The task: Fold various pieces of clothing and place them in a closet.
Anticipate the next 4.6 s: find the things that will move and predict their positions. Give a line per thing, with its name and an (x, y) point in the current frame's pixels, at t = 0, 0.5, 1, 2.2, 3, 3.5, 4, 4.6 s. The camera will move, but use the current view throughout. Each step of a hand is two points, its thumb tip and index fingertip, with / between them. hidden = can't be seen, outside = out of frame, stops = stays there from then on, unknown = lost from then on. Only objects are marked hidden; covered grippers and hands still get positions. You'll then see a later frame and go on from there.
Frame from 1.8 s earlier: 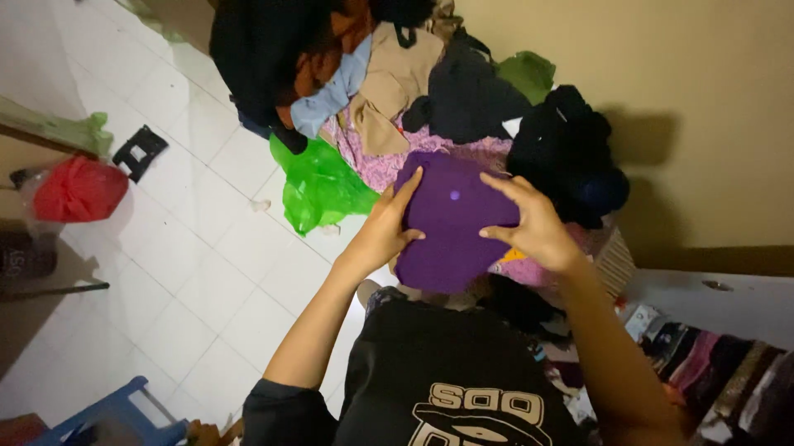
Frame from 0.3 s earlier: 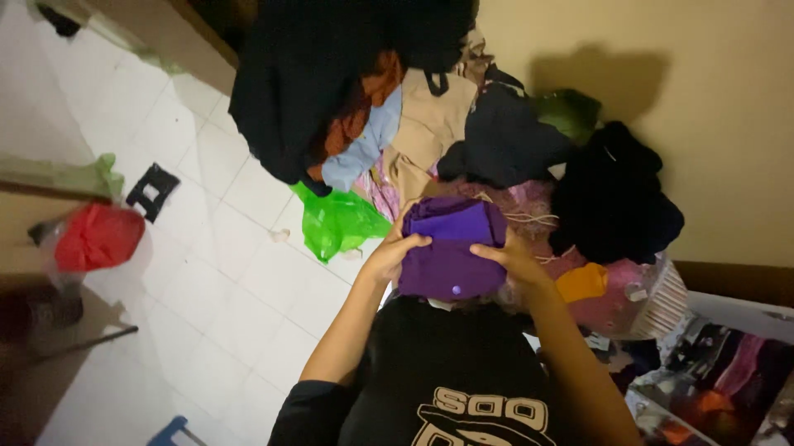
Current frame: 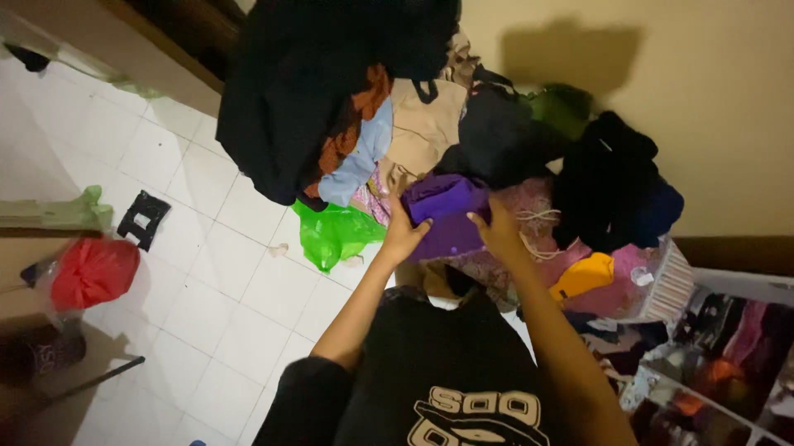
purple garment: (445, 217) (438, 223) (381, 202) stops
dark gray garment: (494, 139) (484, 150) (506, 172) (504, 261) (514, 201) (455, 144) (438, 158) (500, 163)
left hand: (428, 224)/(400, 183) (426, 229)/(384, 193) (457, 180)/(417, 117) (503, 234)/(512, 216) (445, 182)/(442, 164) (392, 195)/(394, 171) (483, 216)/(476, 190) (389, 148)/(346, 119)
right hand: (467, 217)/(478, 198) (501, 171)/(522, 147) (562, 92)/(550, 109) (551, 251)/(539, 181) (571, 194)/(576, 174) (537, 224)/(532, 213) (500, 207)/(540, 178) (617, 171)/(618, 140)

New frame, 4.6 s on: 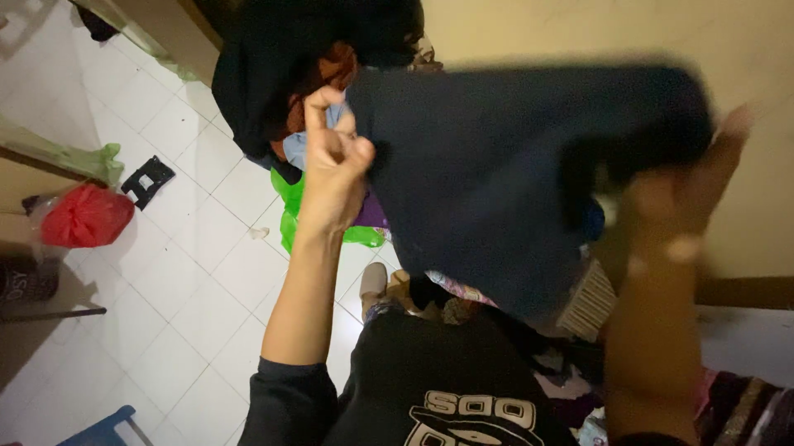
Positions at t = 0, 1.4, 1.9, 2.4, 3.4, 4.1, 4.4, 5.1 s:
dark gray garment: (496, 173) (515, 70) (459, 174) (502, 174) (477, 206) (453, 253) (465, 272) (517, 262)
olive green shorts: (524, 95) (524, 95) (524, 95) (524, 95) (524, 95) (524, 95) (538, 149) (567, 180)
left hand: (391, 148)/(353, 120) (365, 109)/(364, 103) (388, 215)/(375, 214) (473, 229)/(477, 185) (458, 253)/(434, 213) (399, 258)/(402, 242) (421, 283)/(427, 266) (467, 246)/(453, 196)
right hand: (608, 190)/(609, 162) (640, 122)/(636, 131) (529, 237)/(540, 243) (472, 227)/(497, 195) (473, 239)/(462, 225) (516, 193)/(519, 164) (541, 157)/(541, 161) (555, 198)/(536, 185)

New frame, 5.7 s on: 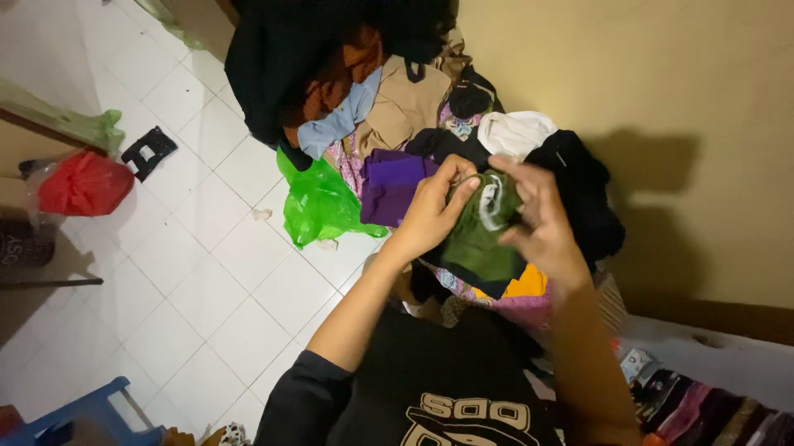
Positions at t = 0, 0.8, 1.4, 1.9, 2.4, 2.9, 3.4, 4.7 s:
olive green shorts: (481, 229) (478, 205) (481, 206) (446, 186) (435, 163) (416, 216) (408, 209) (380, 182)
left hand: (477, 182)/(471, 178) (447, 194)/(427, 172) (466, 184)/(464, 160) (452, 183)/(449, 134) (380, 177)/(390, 148) (373, 261)/(381, 240) (377, 230)/(357, 213) (381, 243)/(403, 212)
right hand: (494, 222)/(507, 168) (521, 203)/(518, 178) (504, 156)/(517, 141) (484, 178)/(505, 115) (483, 175)/(484, 151) (438, 258)/(432, 229) (436, 238)/(451, 215) (454, 275)/(448, 236)

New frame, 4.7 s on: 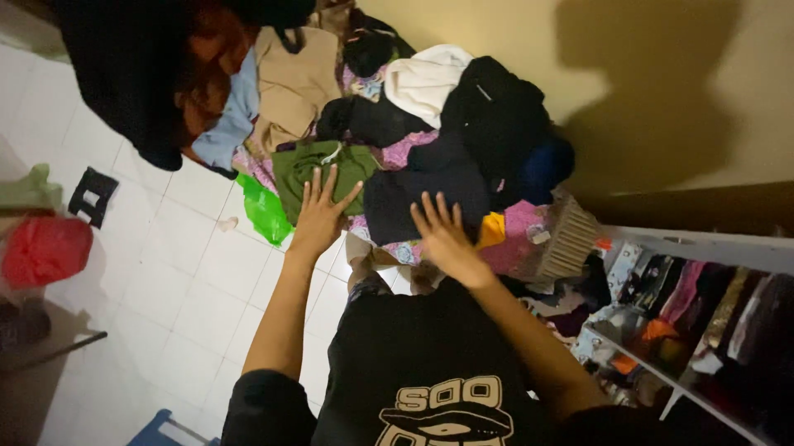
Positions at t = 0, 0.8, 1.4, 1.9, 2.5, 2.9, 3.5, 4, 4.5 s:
navy blue T-shirt: (546, 167) (554, 120) (434, 198) (445, 184) (445, 154) (396, 173) (346, 208) (374, 189) (385, 186)
left hand: (345, 218)/(361, 182) (357, 194)/(348, 169) (403, 155)/(438, 134) (430, 171)/(436, 156) (338, 126)/(277, 107) (382, 143)/(386, 131) (383, 175)/(348, 115) (356, 105)/(350, 78) (250, 121)/(253, 74)
right hand: (424, 241)/(413, 201) (586, 130)/(602, 122) (506, 236)/(508, 212) (514, 178)/(515, 162) (555, 88)/(551, 83) (445, 151)/(435, 107) (406, 149)/(392, 111) (418, 135)/(417, 93) (557, 7)/outside

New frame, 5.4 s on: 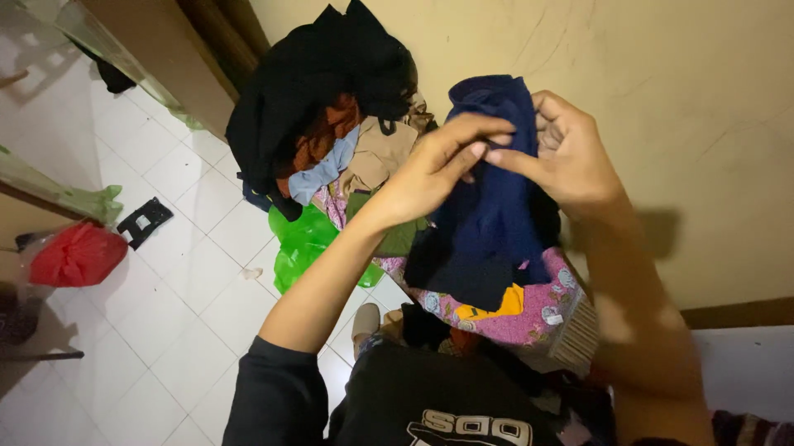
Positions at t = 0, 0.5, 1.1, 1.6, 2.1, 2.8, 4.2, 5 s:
navy blue T-shirt: (490, 173) (456, 198) (480, 162) (479, 137) (453, 286) (447, 264) (469, 279) (468, 301)
black garment with white mark: (554, 150) (554, 150) (554, 150) (554, 150) (554, 150) (554, 150) (554, 150) (573, 238)
left hand: (481, 141)/(503, 132) (466, 153)/(474, 129) (458, 174)/(458, 143) (414, 144)/(431, 108) (400, 356)/(427, 336) (420, 303)/(414, 309) (466, 333)/(477, 288) (432, 336)/(464, 312)
right hand: (494, 150)/(500, 122) (505, 191)/(501, 178) (511, 198)/(522, 168) (509, 155)/(527, 150) (490, 365)/(490, 350) (466, 289)/(468, 290) (485, 297)/(484, 291) (521, 311)/(528, 280)

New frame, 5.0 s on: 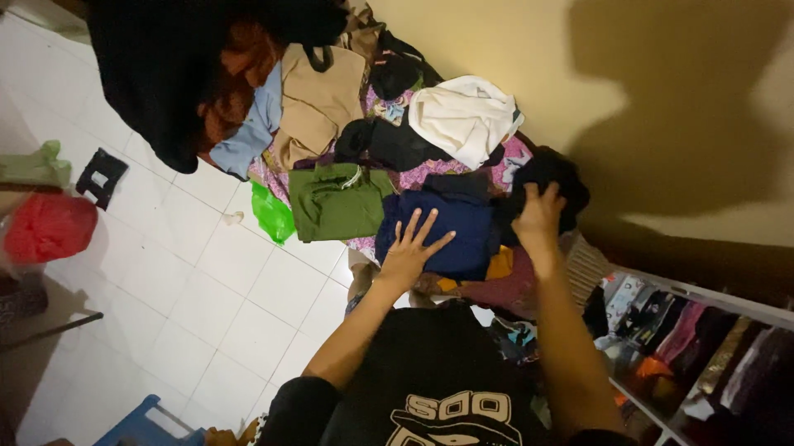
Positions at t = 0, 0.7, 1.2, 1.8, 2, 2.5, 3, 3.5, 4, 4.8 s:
black garment with white mark: (546, 192) (497, 184) stops
white shirt with mustard collar: (463, 118) (455, 123) (416, 174) (382, 218) (354, 236) hidden (267, 325) hidden (247, 332) (398, 253)
left hand: (422, 259)/(453, 233) (439, 295)/(453, 244) (417, 212)/(422, 192) (430, 256)/(443, 230) (430, 266)/(449, 240) (394, 243)/(392, 195) (389, 164)/(391, 147) (424, 187)/(414, 169) (438, 173)/(409, 109) (399, 288)/(432, 271)
right hand: (521, 218)/(529, 184) (471, 163)/(483, 125) (521, 172)/(516, 156) (461, 227)/(461, 172) (468, 265)/(442, 224) (462, 201)/(469, 165) (495, 198)/(494, 140) (493, 177)/(498, 129) (473, 158)/(477, 108) (454, 299)/(444, 271)

